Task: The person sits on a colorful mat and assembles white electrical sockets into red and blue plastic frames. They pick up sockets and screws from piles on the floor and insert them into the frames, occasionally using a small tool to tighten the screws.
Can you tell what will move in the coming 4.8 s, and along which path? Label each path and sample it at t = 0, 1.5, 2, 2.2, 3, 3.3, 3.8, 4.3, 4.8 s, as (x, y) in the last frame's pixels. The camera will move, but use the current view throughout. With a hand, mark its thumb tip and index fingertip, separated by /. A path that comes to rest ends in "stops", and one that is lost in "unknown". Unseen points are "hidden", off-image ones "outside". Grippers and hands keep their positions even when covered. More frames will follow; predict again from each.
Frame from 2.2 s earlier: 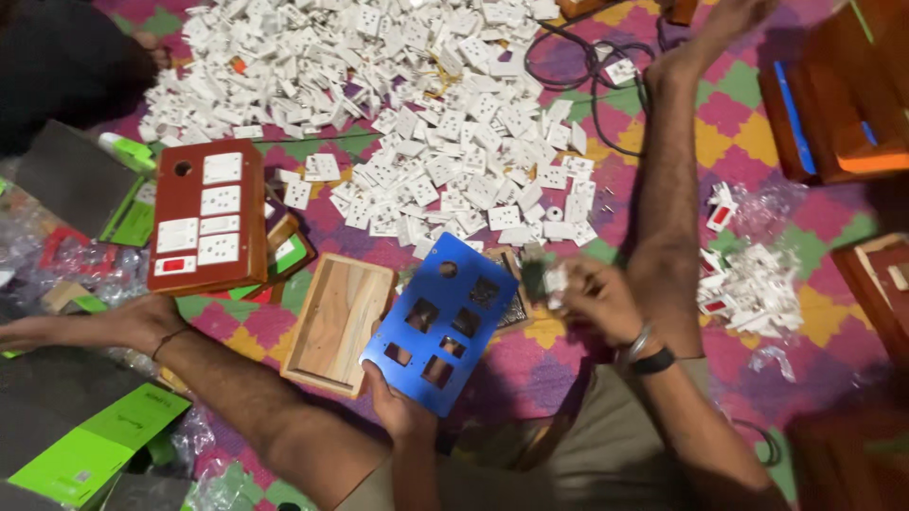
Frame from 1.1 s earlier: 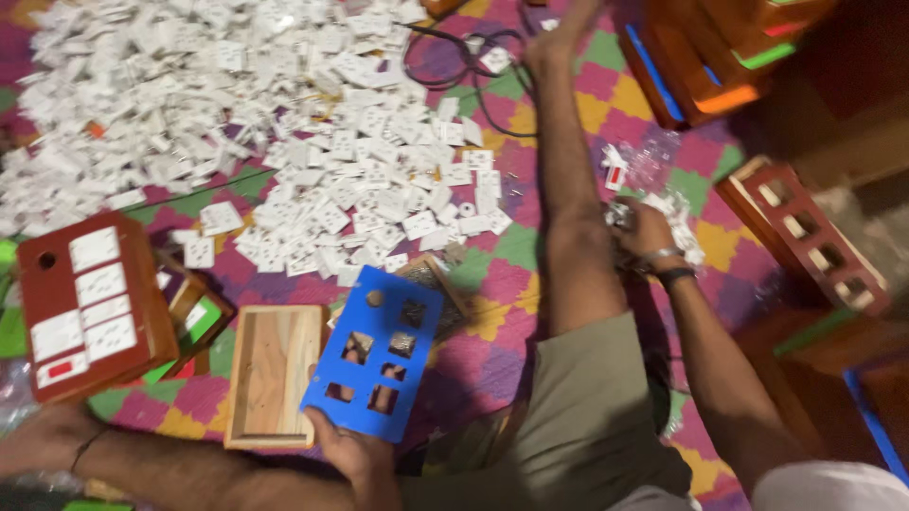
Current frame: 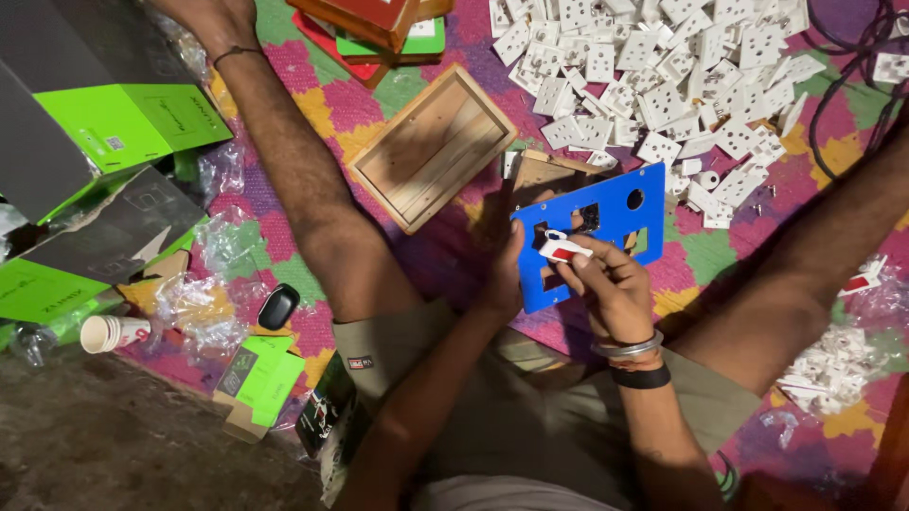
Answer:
blue plastic switchboard plate: (594, 234) (518, 167) (554, 195) (555, 184) (552, 189) (568, 207) (569, 212) (494, 158) (528, 184)
white indicator module with red lens: (564, 250) (449, 198) (497, 200) (498, 187) (497, 191) (514, 214) (521, 216) (437, 189) (473, 200)
left hand: (512, 220)/(548, 196) (440, 194)/(467, 175) (492, 199)/(492, 179) (492, 191)/(499, 169) (493, 190)/(521, 171) (509, 207)/(533, 194) (523, 220)/(533, 194) (440, 191)/(454, 174) (467, 198)/(468, 172)
right hand: (583, 258)/(576, 243) (600, 242)/(614, 238) (592, 238)/(606, 218) (605, 225)/(614, 216) (569, 240)/(573, 238) (545, 247)/(541, 238) (535, 238)/(535, 236) (586, 224)/(594, 218) (596, 227)/(600, 221)

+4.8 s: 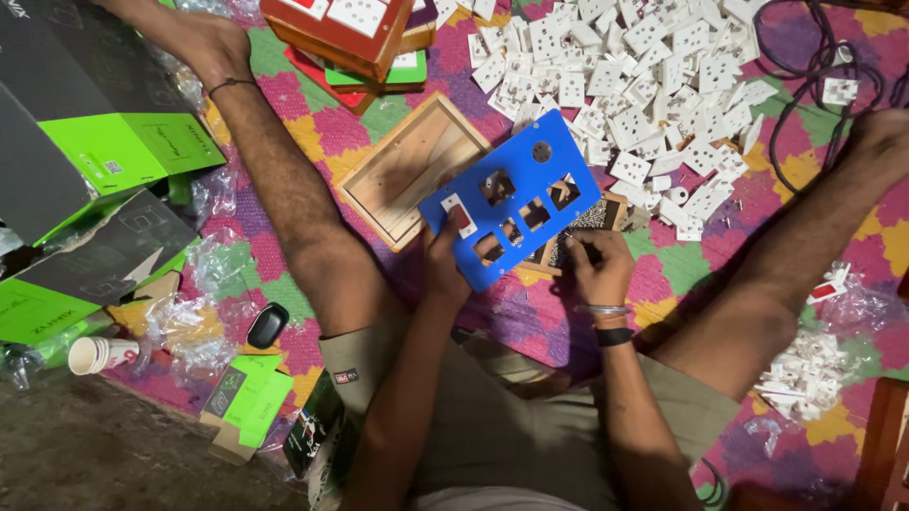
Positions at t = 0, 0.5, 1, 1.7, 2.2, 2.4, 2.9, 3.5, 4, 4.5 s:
blue plastic switchboard plate: (510, 200) (555, 227) (572, 238) (557, 218) (624, 217) (632, 212) (492, 120) (512, 137) (502, 139) (516, 147)
white indicator module with red lens: (459, 216) (505, 236) (528, 251) (501, 228) (552, 231) (560, 234) (479, 197) (491, 207) (487, 205) (499, 214)
left hand: (454, 213)/(453, 190) (493, 226)/(524, 218) (519, 245)/(539, 218) (487, 218)/(505, 207) (527, 262)/(543, 223) (538, 257)/(565, 230) (476, 212)/(471, 199) (484, 218)/(482, 206) (482, 220)/(477, 205) (493, 226)/(488, 209)
right hand: (573, 241)/(577, 235) (528, 248)/(531, 241) (536, 246)/(540, 252) (559, 240)/(571, 249) (644, 227)/(651, 214) (654, 198)/(656, 193) (566, 217)/(566, 210) (521, 236)/(522, 235) (524, 227)/(524, 229) (515, 225)/(512, 228)

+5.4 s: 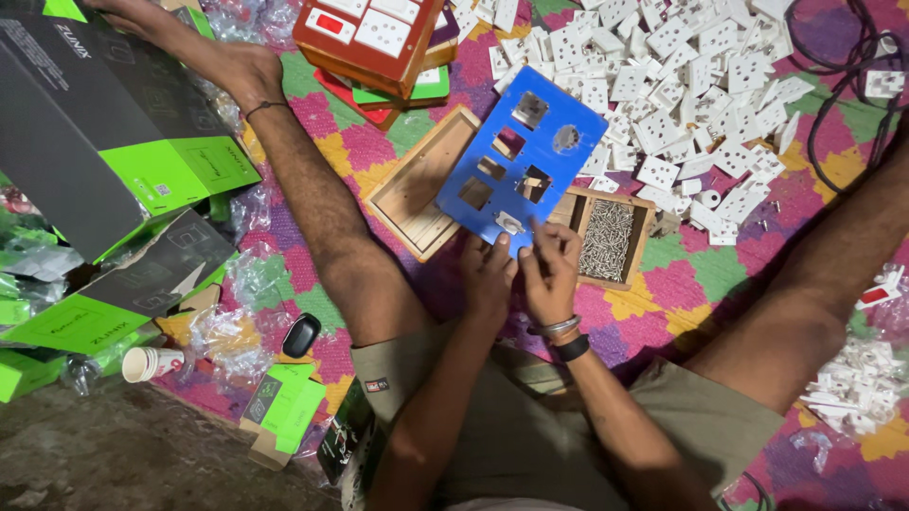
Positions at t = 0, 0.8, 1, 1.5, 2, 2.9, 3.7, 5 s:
blue plastic switchboard plate: (521, 160) (518, 158) (495, 144) (501, 159) (560, 167) (568, 167) (574, 172) (588, 175)
white indicator module with red lens: (510, 223) (506, 222) (488, 210) (494, 218) (533, 229) hidden hidden (549, 241)
left hand: (503, 237)/(500, 225) (499, 234)/(495, 218) (487, 226)/(483, 213) (488, 231)/(486, 215) (527, 240)/(531, 227) (527, 245)/(531, 227) (534, 250)/(538, 230) (539, 256)/(545, 241)
right hand: (528, 255)/(529, 235) (544, 253)/(535, 235) (532, 248)/(535, 241) (527, 249)/(527, 246) (539, 220)/(540, 216) (535, 228)/(539, 223) (541, 222)/(550, 225) (559, 225)/(573, 229)

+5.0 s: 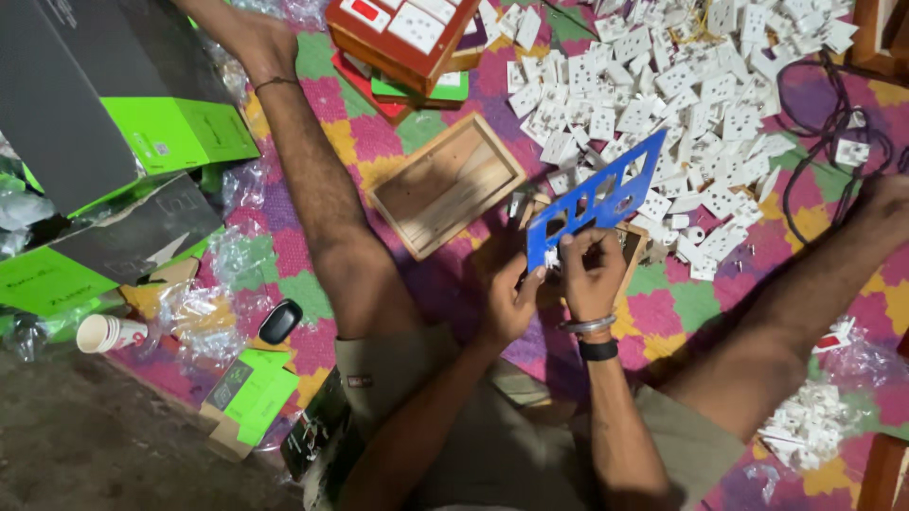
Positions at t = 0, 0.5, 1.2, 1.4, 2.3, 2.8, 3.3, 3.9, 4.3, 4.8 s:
blue plastic switchboard plate: (596, 200) (617, 239) (525, 188) (509, 181) (565, 226) (535, 196) (547, 213) (557, 214) (564, 223) (570, 225)
white indicator module with red lens: (551, 258) (543, 242) (455, 201) (440, 203) (512, 231) (472, 210) (491, 217) (504, 217) (517, 225) (523, 229)
white five-pin socket: hidden hidden hidden hidden (537, 270) (499, 249) (513, 257) (524, 257) (532, 264) (538, 265)
left hand: (540, 272)/(547, 258) (516, 264)/(545, 244) (436, 225)/(475, 212) (425, 225)/(468, 207) (488, 244)/(496, 227) (462, 230)/(471, 208) (476, 230)/(480, 208) (487, 229)/(494, 210) (499, 236)/(508, 220) (502, 241)/(517, 227)
right hand: (561, 244)/(574, 250) (635, 255)/(609, 246) (615, 260)/(595, 261) (678, 235)/(677, 233) (546, 274)/(557, 251) (602, 268)/(610, 261) (603, 271)/(603, 258) (588, 284)/(584, 275) (550, 288)/(542, 280) (547, 286)/(547, 283)

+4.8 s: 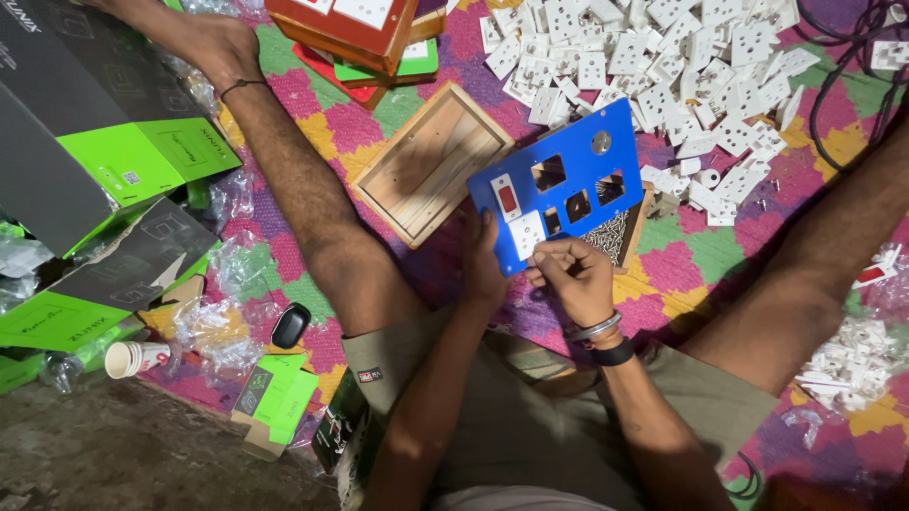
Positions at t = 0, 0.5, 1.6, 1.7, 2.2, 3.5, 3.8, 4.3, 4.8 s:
blue plastic switchboard plate: (557, 186) (548, 184) (554, 186) (561, 193) (577, 203) (626, 194) (639, 176) (470, 124) (477, 132)
white indicator module with red lens: (506, 197) (489, 204) (501, 192) (508, 198) (533, 210) (546, 207) (521, 203) (485, 198) (489, 198)
white five-pin socket: (527, 234) (519, 239) (525, 233) (531, 238) (539, 250) (587, 242) (588, 234) (438, 184) (447, 183)
left hand: (484, 214)/(500, 195) (469, 220)/(474, 195) (489, 218)/(490, 197) (497, 223)/(498, 202) (513, 226)/(527, 212) (568, 280)/(579, 245) (559, 253)/(578, 227) (452, 212)/(434, 188) (456, 213)/(436, 188)
right hand: (540, 255)/(540, 251) (528, 254)/(542, 262) (597, 236)/(597, 225) (585, 238)/(583, 227) (549, 243)/(549, 235) (654, 205)/(646, 205) (640, 165)/(632, 181) (577, 212)/(574, 210) (530, 233)/(529, 226)

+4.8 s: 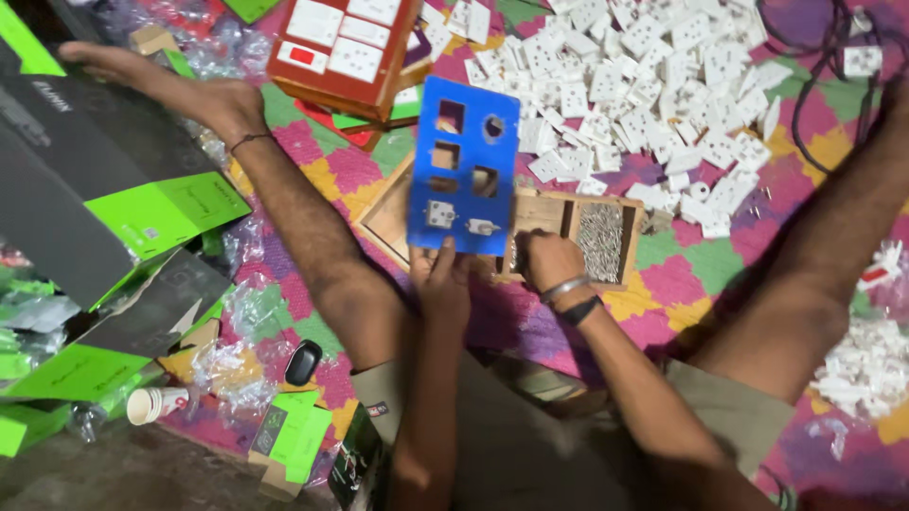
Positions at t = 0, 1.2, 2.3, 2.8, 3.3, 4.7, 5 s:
blue plastic switchboard plate: (464, 166) (530, 180) (528, 177) (530, 178) (447, 162) (555, 201) (557, 203)
white indicator module with red lens: (481, 226) (521, 250) (527, 253) (528, 252) (467, 225) hidden hidden
white five-pin socket: (440, 214) (497, 225) (493, 226) (497, 228) (421, 214) (519, 245) (520, 246)
left hand: (450, 242)/(431, 220) (497, 255)/(488, 236) (497, 253)/(484, 232) (498, 253)/(486, 233) (434, 240)/(417, 221) (517, 265)/(515, 236) (519, 268)/(518, 237)
right hand: (526, 255)/(525, 249) (516, 236)/(518, 237) (508, 252)/(516, 234) (507, 255)/(519, 227) (523, 257)/(521, 246) (523, 235)/(522, 228) (526, 237)/(526, 231)

